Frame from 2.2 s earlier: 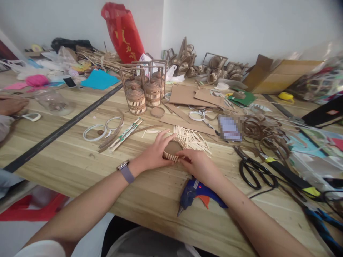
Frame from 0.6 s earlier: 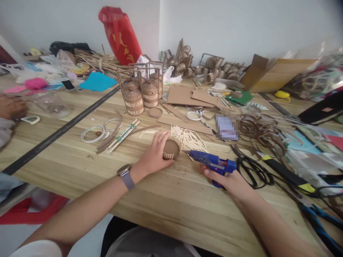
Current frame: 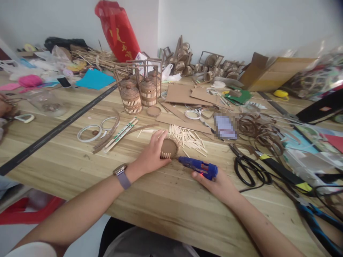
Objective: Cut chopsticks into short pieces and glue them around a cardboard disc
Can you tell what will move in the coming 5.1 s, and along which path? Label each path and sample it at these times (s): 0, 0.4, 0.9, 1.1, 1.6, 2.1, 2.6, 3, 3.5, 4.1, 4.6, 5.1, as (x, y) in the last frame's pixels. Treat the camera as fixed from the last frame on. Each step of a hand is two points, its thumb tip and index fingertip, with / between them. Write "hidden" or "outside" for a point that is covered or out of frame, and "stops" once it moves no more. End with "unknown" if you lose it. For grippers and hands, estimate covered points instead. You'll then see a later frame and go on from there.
blue hot glue gun: (202, 168) (197, 168) (196, 168) (195, 169) (195, 169) (197, 167) (196, 179) (194, 182) stops
short chopstick piece: hidden hidden hidden hidden hidden hidden hidden hidden (187, 150) (187, 156) (173, 157) (172, 156)
right hand: (192, 172)/(190, 171) (189, 172)/(187, 170) (188, 172)/(187, 170) (187, 172)/(188, 171) (187, 172)/(188, 171) (189, 169)/(188, 166) (197, 179)/(198, 184) (195, 156)/(197, 158) (192, 155)/(187, 151) (189, 155)/(186, 157) (175, 155)/(173, 157) (173, 155)/(173, 156)

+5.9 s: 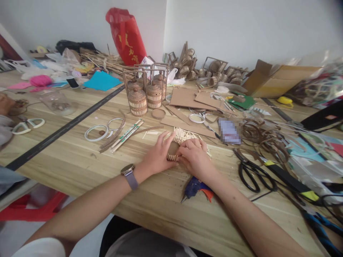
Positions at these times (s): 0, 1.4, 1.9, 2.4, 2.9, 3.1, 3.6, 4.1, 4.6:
blue hot glue gun: (198, 186) (219, 163) (209, 166) (205, 168) (204, 167) (204, 167) (204, 167) (204, 167) (204, 181)
right hand: (179, 155)/(178, 158) (215, 176)/(212, 170) (199, 172)/(194, 166) (197, 172)/(190, 165) (196, 171)/(189, 165) (196, 171)/(189, 165) (196, 171)/(190, 165) (196, 170)/(192, 166) (205, 180)/(205, 187)

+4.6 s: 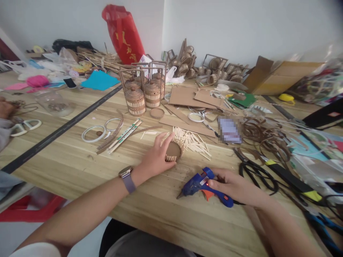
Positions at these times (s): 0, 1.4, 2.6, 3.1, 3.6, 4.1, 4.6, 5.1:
blue hot glue gun: (204, 183) (204, 187) (204, 187) (204, 187) (204, 187) (203, 182) (212, 165) (211, 170)
left hand: (173, 162)/(174, 133) (175, 163)/(176, 133) (175, 162)/(177, 134) (177, 167)/(176, 134) (178, 167)/(174, 134) (177, 166)/(177, 133) (176, 162)/(176, 134) (175, 161)/(177, 134)
right hand: (204, 181)/(205, 188) (184, 159)/(181, 161) (181, 153)/(177, 149) unknown

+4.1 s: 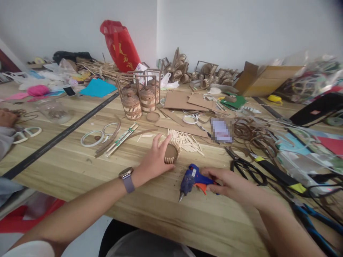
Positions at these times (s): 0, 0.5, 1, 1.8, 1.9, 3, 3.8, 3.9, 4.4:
blue hot glue gun: (196, 179) (203, 162) (202, 166) (197, 167) (197, 167) (197, 166) (198, 179) (195, 179) (195, 179)
right hand: (205, 187)/(198, 181) (194, 170)/(192, 168) (193, 173)/(191, 170) (191, 171)/(189, 171) (191, 171)/(189, 171) (190, 172)/(188, 170) (199, 168)/(205, 176) (201, 157)/(205, 165) (198, 146)/(194, 145)

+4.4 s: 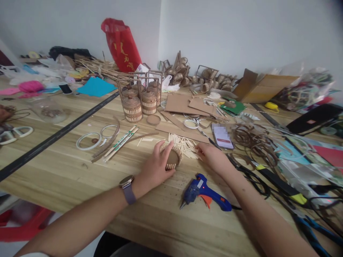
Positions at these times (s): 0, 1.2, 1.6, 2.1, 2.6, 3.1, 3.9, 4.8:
blue hot glue gun: (203, 191) (203, 191) (203, 191) (203, 191) (203, 191) (203, 191) (205, 182) (211, 172)
short chopstick piece: (196, 151) (180, 170) (178, 169) (177, 169) (177, 170) hidden hidden hidden
left hand: (171, 169)/(174, 142) (173, 172)/(176, 144) (175, 173)/(177, 144) (174, 172)/(176, 144) (177, 175)/(178, 143) (174, 172)/(176, 145) (169, 166)/(167, 139) (173, 163)/(174, 150)
right hand: (199, 152)/(195, 151) (183, 167)/(181, 168) (180, 168)/(178, 169) (180, 166)/(179, 168) (180, 166)/(179, 169) (189, 159)/(187, 156) (212, 189)/(213, 186) (201, 180)/(198, 180)

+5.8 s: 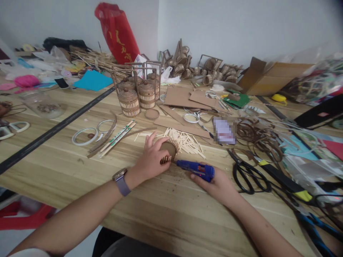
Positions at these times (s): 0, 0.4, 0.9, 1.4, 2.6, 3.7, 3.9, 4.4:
blue hot glue gun: (199, 170) (198, 170) (197, 170) (197, 169) (200, 167) (199, 174) (199, 181) (198, 180)
right hand: (191, 174)/(191, 174) (191, 173)/(192, 174) (190, 173)/(191, 173) (190, 172)/(190, 171) (192, 171)/(189, 166) (195, 179)/(197, 180) (199, 181)/(202, 188) (202, 153)/(201, 157)

